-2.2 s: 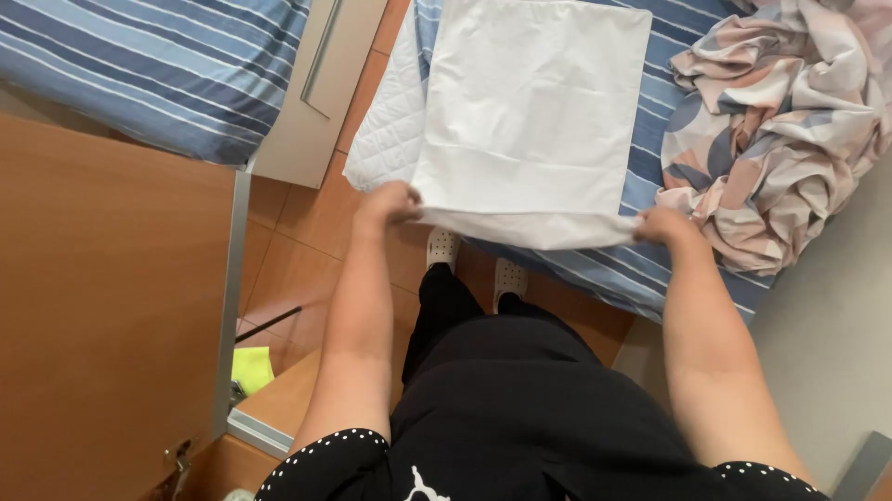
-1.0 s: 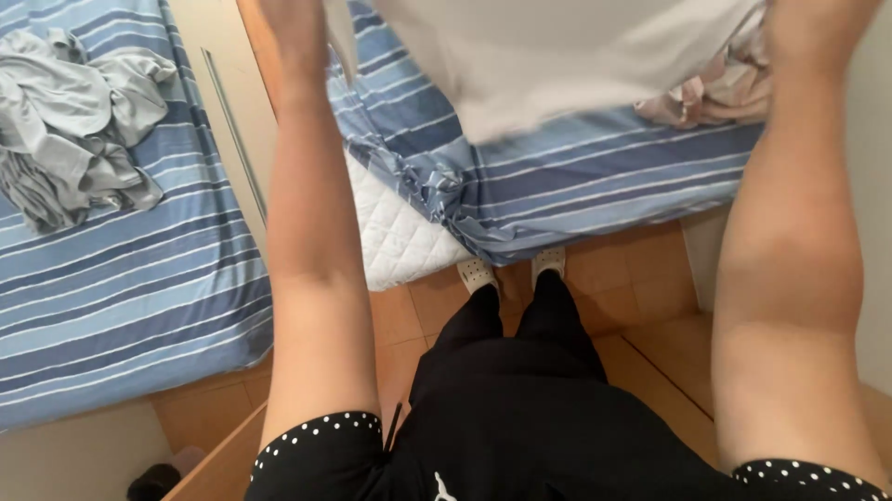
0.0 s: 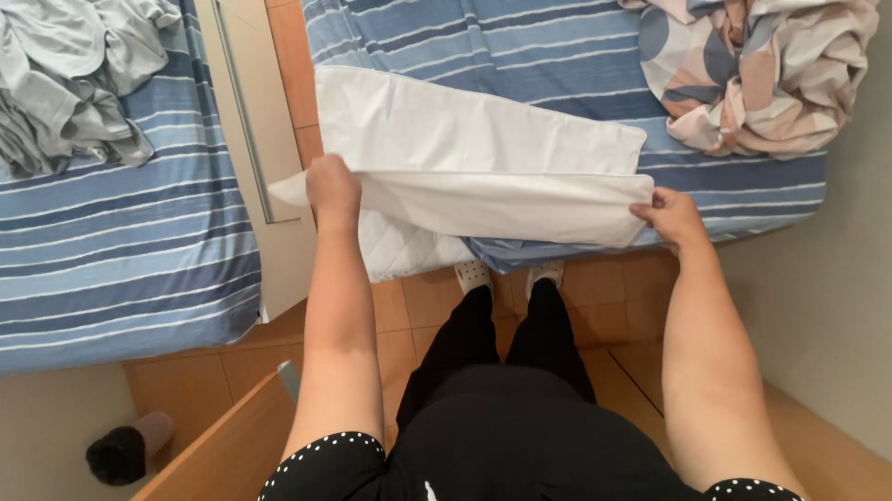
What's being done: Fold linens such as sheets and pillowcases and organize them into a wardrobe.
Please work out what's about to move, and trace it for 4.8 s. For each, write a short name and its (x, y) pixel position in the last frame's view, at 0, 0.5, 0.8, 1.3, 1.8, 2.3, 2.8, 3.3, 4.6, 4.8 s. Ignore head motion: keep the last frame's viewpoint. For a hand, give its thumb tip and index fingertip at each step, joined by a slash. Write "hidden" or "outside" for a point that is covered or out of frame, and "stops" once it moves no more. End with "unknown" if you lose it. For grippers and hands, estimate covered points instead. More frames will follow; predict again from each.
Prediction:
white pillowcase: (481, 167) (477, 156) (485, 164) (501, 168) (468, 166) (472, 161) (470, 166) (474, 180) (519, 156) (528, 205)
left hand: (340, 176)/(344, 174) (403, 158)/(368, 137) (368, 192)/(367, 198) (401, 177)/(379, 177) (448, 182)/(433, 157) (407, 177)/(413, 158) (407, 194)/(378, 183) (412, 189)/(406, 195) (470, 204)/(436, 160) (505, 261)/(484, 245)
right hand: (627, 214)/(628, 203) (611, 197)/(637, 197) (622, 203)/(639, 202) (585, 191)/(608, 163) (498, 250)/(510, 229) (524, 268)/(526, 234) (523, 241)/(535, 226) (527, 247)/(532, 248) (585, 209)/(605, 185) (598, 263)/(613, 238)

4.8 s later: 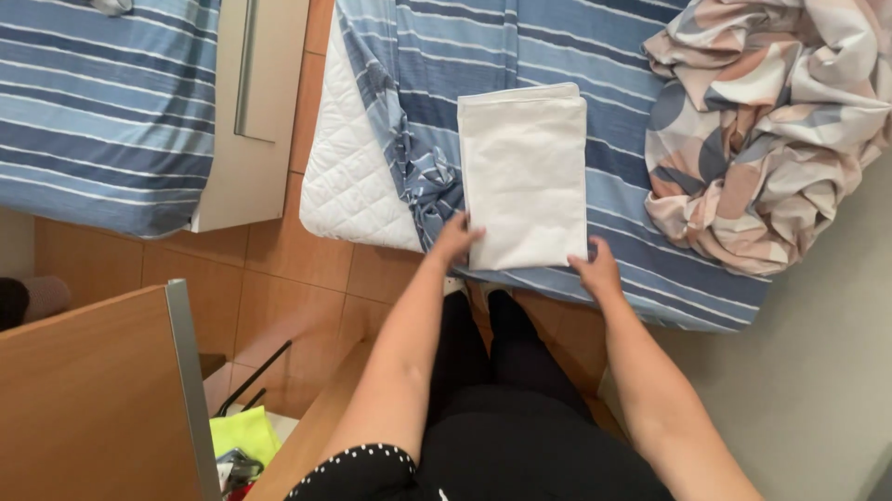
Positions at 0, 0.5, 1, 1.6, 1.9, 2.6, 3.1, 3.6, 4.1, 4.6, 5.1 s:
white pillowcase: (524, 177) (527, 210) (526, 209) (533, 215) (532, 213) (525, 205) (521, 203) (514, 189) (520, 188) (489, 224) (435, 451)
left hand: (484, 222)/(469, 202) (490, 161)/(466, 147) (478, 166)/(476, 157) (471, 198)/(468, 184) (490, 212)/(488, 160) (476, 204)/(471, 194) (466, 171)/(456, 163) (455, 133)/(434, 125) (474, 156)/(454, 145) (457, 287)/(439, 236) outside/(405, 480)
right hand: (568, 252)/(588, 235) (569, 205)/(589, 188) (569, 180)/(577, 156) (581, 185)/(584, 173) (577, 186)/(578, 169) (586, 197)/(591, 180) (565, 161)/(579, 148) (561, 136)/(580, 124) (554, 160)/(560, 139) (535, 194)/(522, 163) (425, 396)/(412, 378)

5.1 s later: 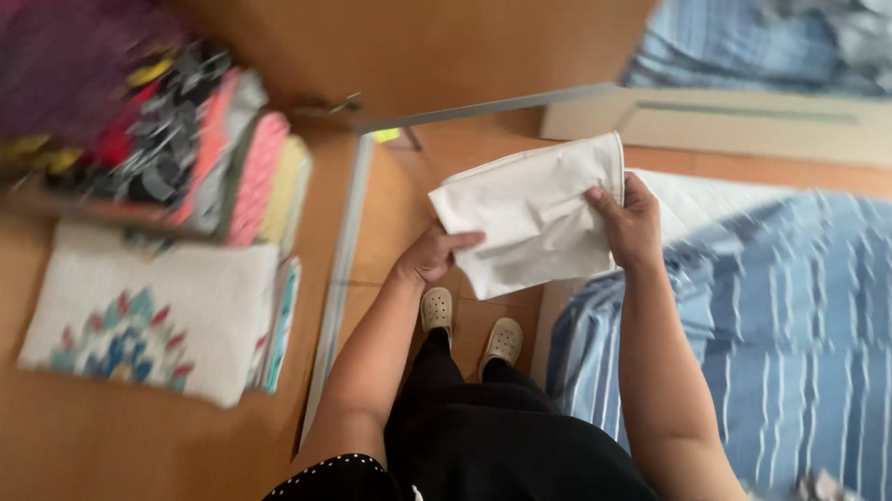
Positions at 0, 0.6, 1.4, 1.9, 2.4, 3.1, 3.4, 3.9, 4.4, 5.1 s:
white pillowcase: (532, 216) (279, 290) (238, 250) (244, 250) (250, 260) (264, 260) (252, 263) (233, 271) (226, 269) (231, 275)
left hand: (468, 218)/(481, 204) (219, 340)/(217, 300) (270, 322)/(261, 325) (280, 329)/(270, 332) (245, 317)/(239, 321) (175, 265)/(173, 265) (150, 271)/(152, 274) (164, 297)/(116, 317) (246, 338)/(224, 338) (271, 336)/(244, 330)
right hand: (588, 195)/(591, 184) (300, 246)/(288, 201) (342, 238)/(316, 212) (328, 226)/(319, 209) (308, 212)/(291, 184) (320, 231)/(330, 214) (328, 241)/(332, 220) (324, 228)/(312, 210) (315, 222)/(297, 204) (311, 290)/(294, 278)

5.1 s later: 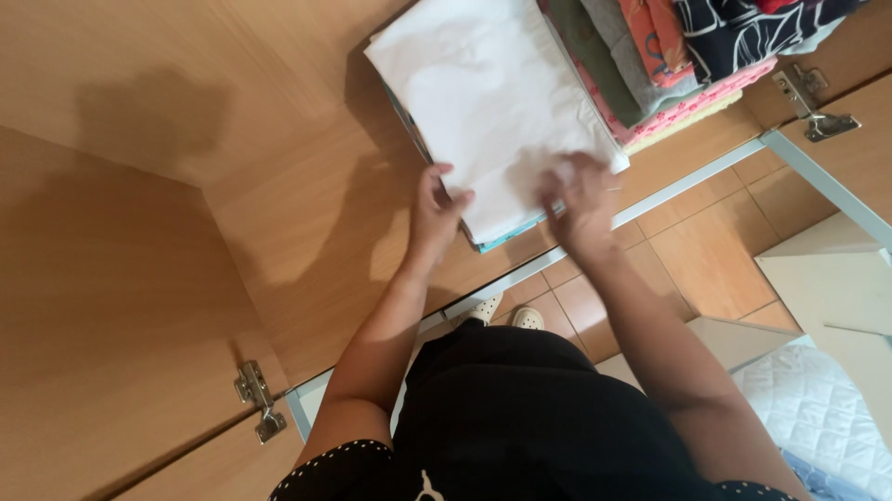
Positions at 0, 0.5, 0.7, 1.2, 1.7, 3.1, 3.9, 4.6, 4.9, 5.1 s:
white pillowcase: (491, 111) (525, 132) (532, 133) (534, 137) (555, 145) (571, 126) (517, 129) (506, 141) stops
left hand: (472, 195)/(451, 168) (422, 66)/(407, 39) (423, 68)/(418, 47) (416, 68)/(416, 68) (461, 78)/(437, 69) (506, 140)/(492, 120) (452, 114)/(424, 93) (453, 121)/(440, 110) (448, 119)/(427, 109) (446, 115)/(417, 102)
right hand: (549, 190)/(550, 169) (510, 253)/(517, 212) (513, 262)/(522, 220) (518, 254)/(536, 206) (548, 155)/(558, 120) (594, 98)/(598, 69) (532, 93)/(544, 65) (545, 96)/(542, 66) (548, 92)/(546, 69) (544, 93)/(547, 72)

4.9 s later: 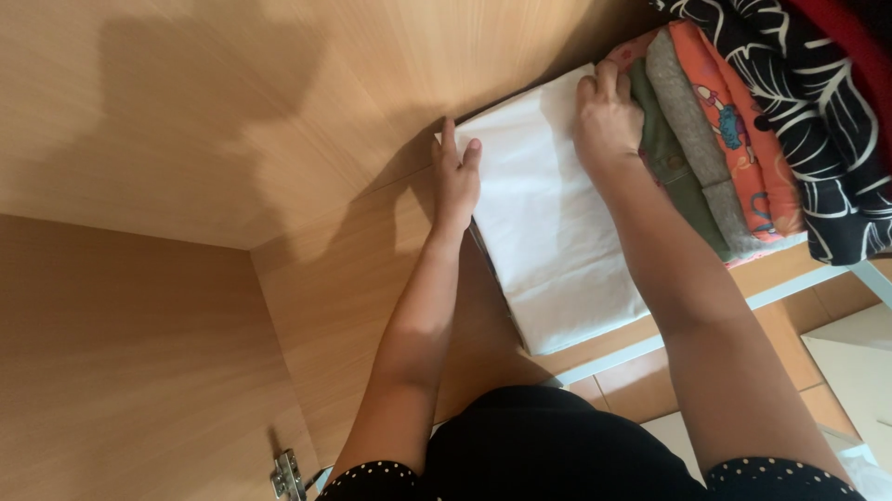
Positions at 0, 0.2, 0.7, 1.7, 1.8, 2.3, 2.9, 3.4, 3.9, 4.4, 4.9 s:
white pillowcase: (552, 212) (555, 218) (571, 233) (555, 259) (555, 259) (555, 259) (555, 259) (555, 259) (555, 259) hidden hidden
left hand: (477, 140)/(453, 123) (476, 138)/(444, 118) (453, 139)/(445, 116) (524, 164)/(503, 125) (528, 160)/(509, 121) (528, 168)/(498, 121) (529, 296)/(494, 247) (807, 439)/(865, 434) outside outside outside
right hand: (591, 112)/(591, 86) (586, 111)/(591, 88) (515, 134)/(543, 85) (526, 163)/(546, 113) (545, 200)/(562, 152) (573, 275)/(590, 238) (570, 286)/(615, 239) (822, 442)/outside outside outside (864, 457)/(881, 485)

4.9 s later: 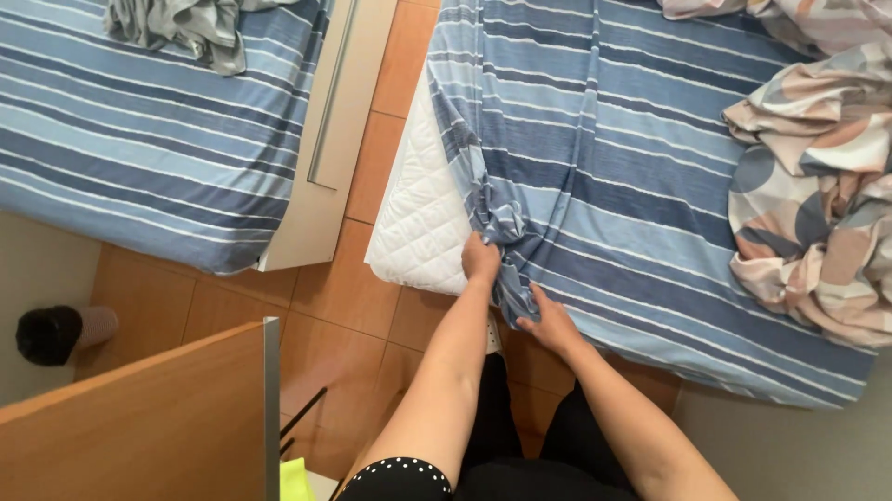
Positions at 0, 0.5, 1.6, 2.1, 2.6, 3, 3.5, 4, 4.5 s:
blue striped fitted sheet: (627, 181) (584, 182) (566, 189) (562, 188) (555, 193) (537, 204) (551, 199) (537, 212) (516, 215)
left hand: (490, 239)/(478, 231) (377, 270)/(372, 266) (367, 267)/(361, 276) (371, 287)/(363, 279) (372, 279)/(371, 266) (341, 291)/(352, 272) (381, 292)/(394, 284) (362, 299)/(374, 294) (358, 278)/(372, 272)
right hand: (519, 320)/(535, 281) (525, 357)/(527, 344) (440, 282)/(448, 245) (391, 280)/(390, 259) (413, 340)/(406, 333) (412, 291)/(395, 287) (433, 309)/(423, 309) (525, 323)/(512, 318) (558, 324)/(540, 310)

